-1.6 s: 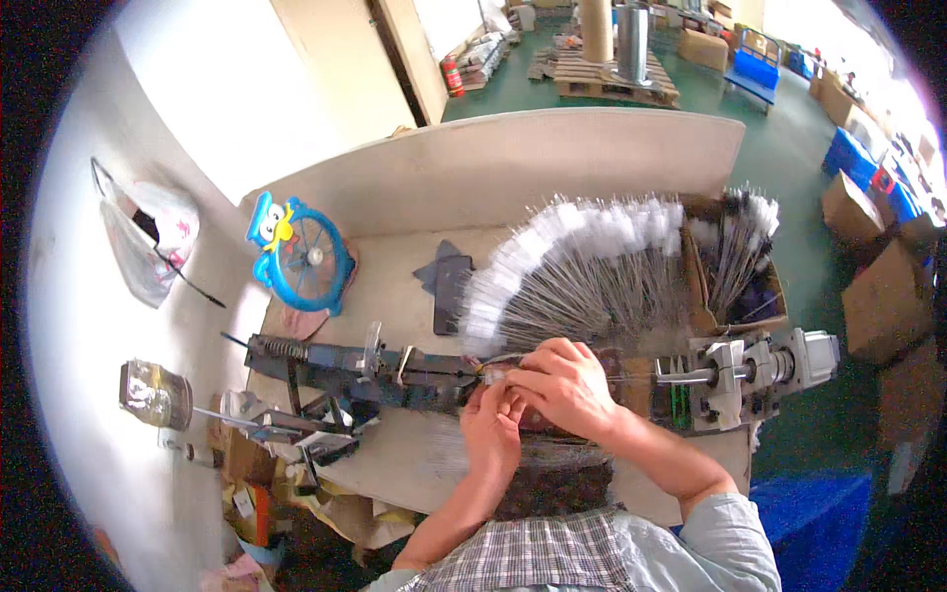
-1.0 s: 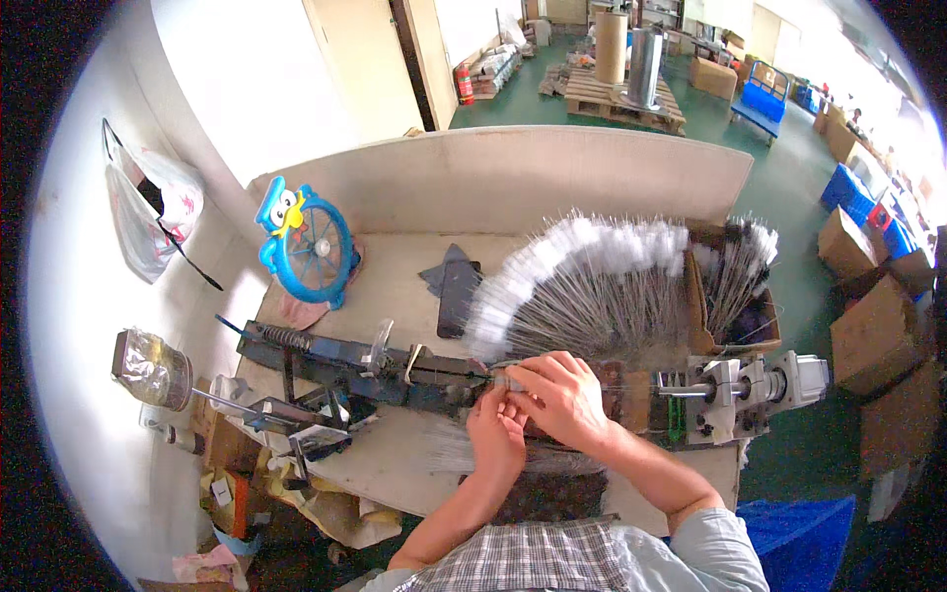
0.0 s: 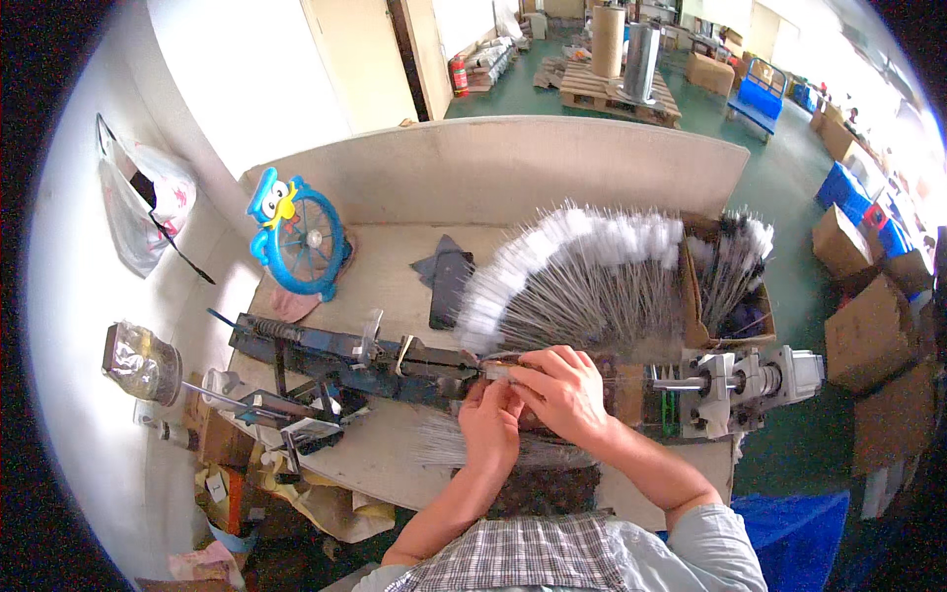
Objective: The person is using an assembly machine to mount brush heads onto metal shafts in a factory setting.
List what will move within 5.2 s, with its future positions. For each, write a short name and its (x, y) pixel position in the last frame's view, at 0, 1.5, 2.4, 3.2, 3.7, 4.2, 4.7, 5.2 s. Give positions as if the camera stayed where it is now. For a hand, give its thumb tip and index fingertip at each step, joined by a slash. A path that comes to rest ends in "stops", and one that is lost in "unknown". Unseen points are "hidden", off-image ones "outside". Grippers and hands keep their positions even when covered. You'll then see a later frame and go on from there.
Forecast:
white clamp lever handle: hidden (437, 404) (437, 404) (437, 404) (437, 404) (437, 404) (493, 414) (499, 406)
wire brush shaft: (613, 377) (613, 377) (613, 377) (613, 377) (561, 308) hidden hidden hidden
wire brush shaft: hidden hidden (540, 440) (619, 316) (601, 343) (598, 386) (580, 381) (541, 379)
white bristle tuft: (499, 371) (524, 373) (524, 373) (524, 373) hidden hidden hidden hidden
left hand: (500, 381)/(497, 375) (363, 439)/(376, 437) (453, 426)/(463, 422) (581, 432)/(584, 432) (587, 325)/(586, 319) (498, 438)/(498, 425) (493, 404)/(481, 420) (500, 406)/(496, 406)
right hand: (521, 390)/(516, 370) (574, 445)/(570, 438) (615, 451)/(606, 437) (687, 373)/(683, 358) (640, 360)/(643, 357) (509, 388)/(515, 385) (491, 375)/(495, 374) (534, 420)/(531, 410)

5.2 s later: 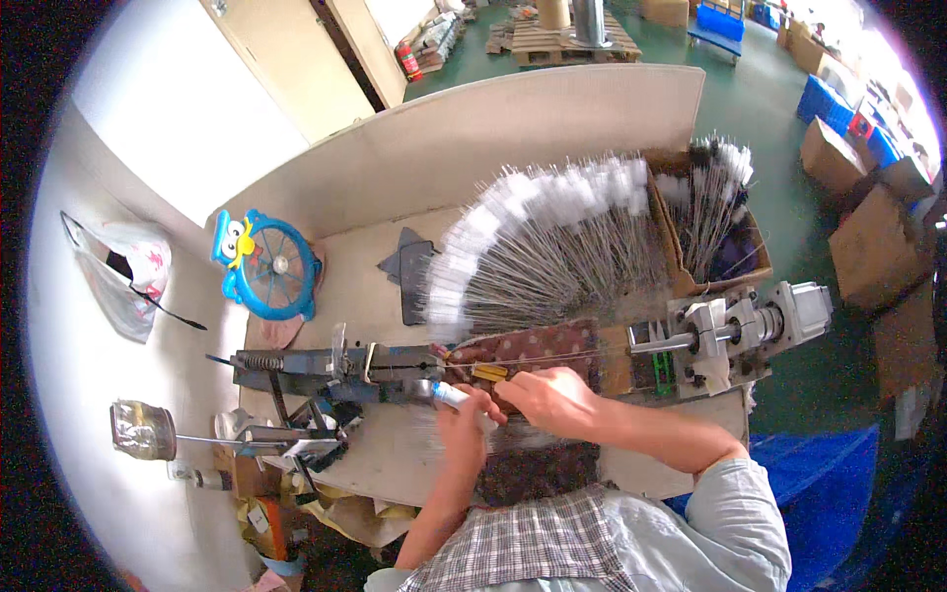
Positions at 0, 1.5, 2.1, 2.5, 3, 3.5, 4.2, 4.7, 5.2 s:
white clamp lever handle: (468, 400) (450, 410) stops
small yellow bristle guide: (490, 373) (522, 359) (471, 349) (486, 365) hidden hidden hidden (467, 357) (465, 357)
white bristle tuft: hidden (501, 369) (461, 365) (458, 370) stops
left hand: (479, 394)/(477, 395) (503, 370)/(515, 373) (467, 370)/(475, 374) (459, 366)/(487, 367) (464, 371)/(470, 368) (469, 373)/(469, 365) (443, 376)/(464, 366) (466, 371)/(467, 370) (473, 371)/(469, 365)
right hand: (513, 404)/(508, 395) (541, 364)/(539, 347) (484, 352)/(485, 340) (486, 356)/(489, 350) (482, 377)/(470, 358) (481, 386)/(466, 365) (470, 380)/(464, 352) (491, 381)/(482, 363) (488, 378)/(477, 362)

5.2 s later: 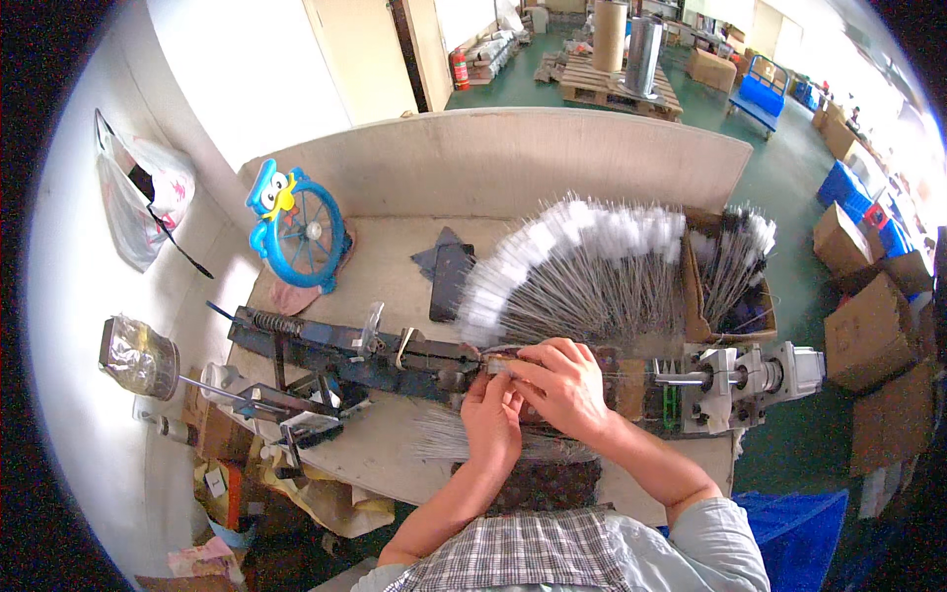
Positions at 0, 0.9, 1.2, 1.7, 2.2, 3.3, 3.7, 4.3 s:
small yellow bristle guide: (500, 360) (506, 364) (507, 379) (513, 384) stops
wire brush shaft: hidden (562, 368) (568, 370) (578, 372) (578, 372) (595, 396) (583, 363) hidden
white bristle tuft: (499, 367) (505, 371) (519, 367) (519, 367) (519, 367) (517, 358) (516, 356) hidden
left hand: (503, 375)/(499, 369) (463, 373)/(495, 363) (471, 381)/(500, 371) (285, 455)/(299, 455) (310, 453)/(325, 450) (561, 436)/(567, 432) (632, 367)/(633, 360) (607, 472)/(614, 462)
right hand: (521, 383)/(515, 365) (543, 382)/(539, 374) (549, 388)/(548, 374) (581, 435)/(578, 428) (572, 439)/(571, 434) (581, 446)/(575, 439) (571, 446)/(558, 434) (633, 401)/(631, 392)

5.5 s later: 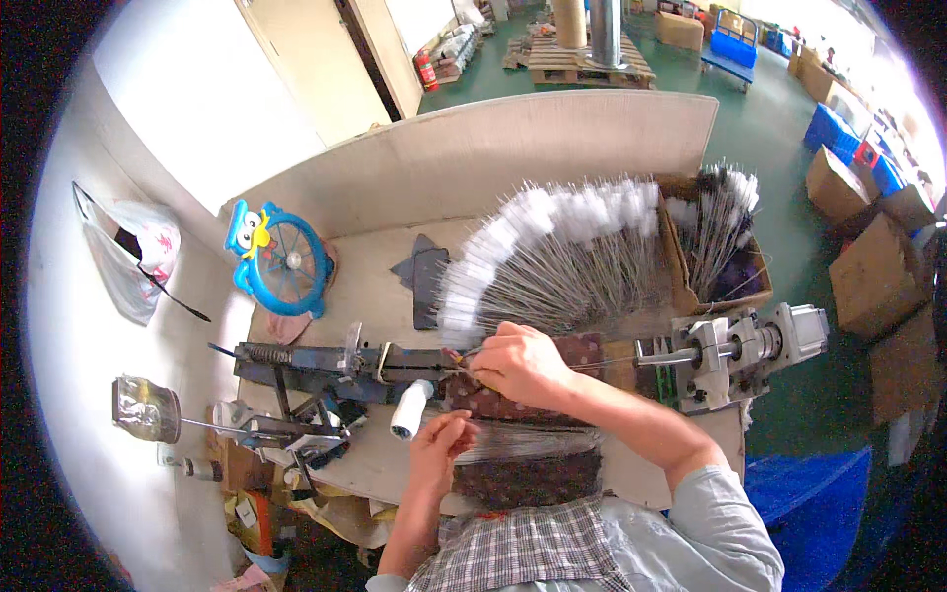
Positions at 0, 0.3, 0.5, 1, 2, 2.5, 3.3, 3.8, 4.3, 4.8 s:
white clamp lever handle: (411, 410) (443, 411) (477, 411) (462, 402) (475, 409) stops
small yellow bristle guide: hidden hidden hidden (491, 385) (522, 396) (556, 369) (499, 371) hidden hidden hidden
wire brush shaft: (574, 366) (577, 358) (581, 362) (551, 366) stops
white bristle tuft: hidden hidden hidden hidden (393, 424) (532, 364) (479, 369) stops
left hand: (461, 420)/(467, 413) (439, 396)/(458, 399) (482, 401)/(475, 416) (489, 406)/(481, 408) (405, 436)/(406, 431) (529, 375)/(537, 377) (477, 373)/(499, 380) (468, 376)/(478, 371) (480, 376)/(482, 373) (469, 373)/(475, 383)
right hand: (478, 377)/(475, 371) (471, 370)/(471, 367) (473, 372)/(472, 367) (504, 385)/(502, 380) (538, 393)/(527, 378) (567, 369)/(562, 358) (498, 365)/(500, 358) (487, 378)/(481, 359) (503, 384)/(493, 366) (487, 379)/(480, 355)

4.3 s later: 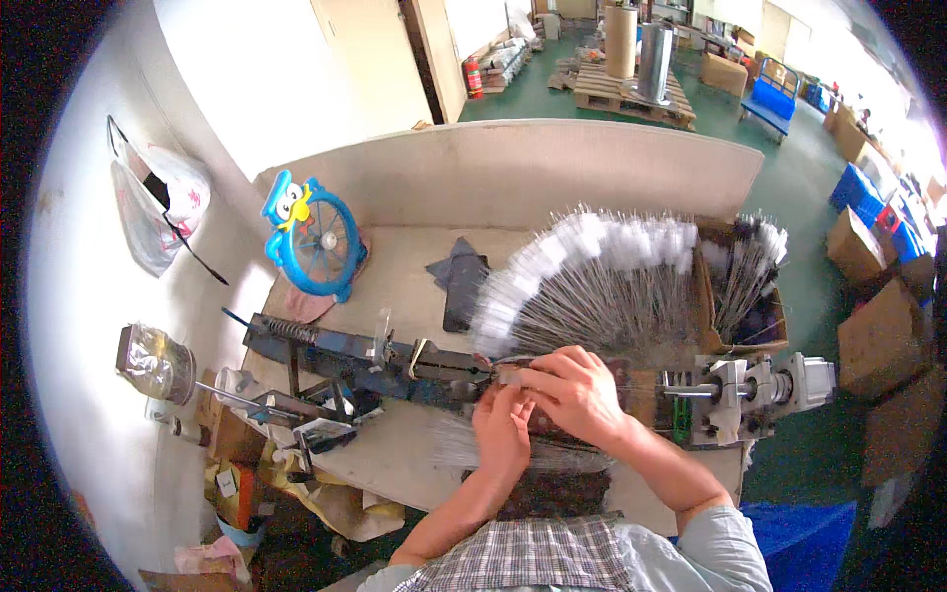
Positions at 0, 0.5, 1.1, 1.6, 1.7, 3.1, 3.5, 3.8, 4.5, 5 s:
white clamp lever handle: (501, 417) (501, 417) (501, 417) (501, 417) (501, 417) (501, 417) (501, 417) (456, 406) (433, 404) (433, 404)
wire brush shaft: (566, 387) (566, 387) (566, 387) (566, 387) (566, 387) (566, 387) (566, 387) (566, 387) (598, 282) hidden
wire brush shaft: hidden hidden hidden hidden hidden hidden (547, 438) (544, 442) (609, 323) (579, 383)
white bristle tuft: (507, 376) (510, 377) (509, 377) (509, 377) (517, 379) (531, 381) (531, 381) (531, 381) (569, 208) hidden
left hand: (510, 385)/(513, 382) (500, 380)/(505, 391) (509, 385)/(508, 379) (508, 384)/(512, 378) (489, 381)/(509, 375) (295, 459)/(314, 459) (478, 425)/(488, 422) (444, 382)/(472, 399) (639, 395)/(635, 384) (534, 433)/(534, 419)
right hand: (535, 396)/(529, 376) (519, 389)/(516, 365) (532, 394)/(528, 377) (530, 396)/(527, 377) (545, 394)/(545, 377) (580, 449)/(580, 447) (609, 446)/(601, 438) (605, 455)/(601, 444) (676, 372)/(664, 357) (596, 395)/(595, 387)

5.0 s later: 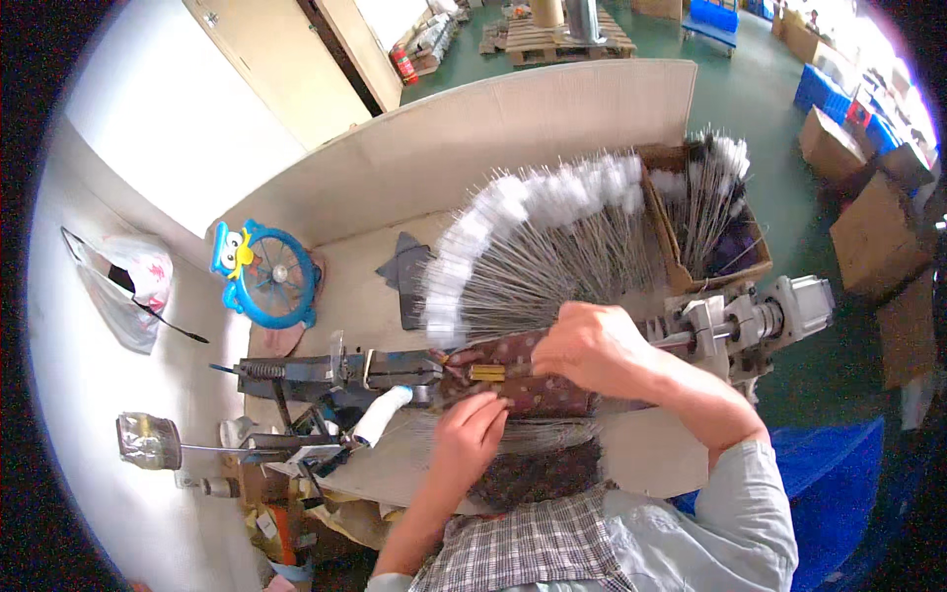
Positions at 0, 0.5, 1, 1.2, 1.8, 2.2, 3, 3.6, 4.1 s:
white clamp lever handle: (380, 416) (380, 416) (380, 416) (380, 416) (461, 412) (459, 408) (448, 407) stops
small yellow bristle guide: (487, 373) (487, 373) (487, 373) (487, 373) (487, 373) (487, 373) (504, 401) (519, 352) (541, 371)
wire brush shaft: (521, 366) (562, 323) (529, 356) (492, 375) (538, 363) (489, 369) stops
white bristle tuft: hidden hidden hidden hidden hidden hidden (360, 432) (501, 367) (518, 357)
left hand: (504, 418)/(501, 403) (520, 327)/(553, 310) (496, 345)/(529, 347) (458, 405)/(464, 388) (472, 399)/(467, 411) (480, 397)/(478, 395) (352, 437)/(361, 437) (497, 380)/(508, 379) (516, 368)/(525, 367)
right hand: (549, 371)/(547, 362) (609, 326)/(612, 318) (575, 361)/(569, 349) (488, 383)/(487, 377) (461, 370)/(466, 369) (517, 403)/(502, 393) (516, 397)/(515, 392) (535, 355)/(532, 343) (562, 371)/(552, 356)

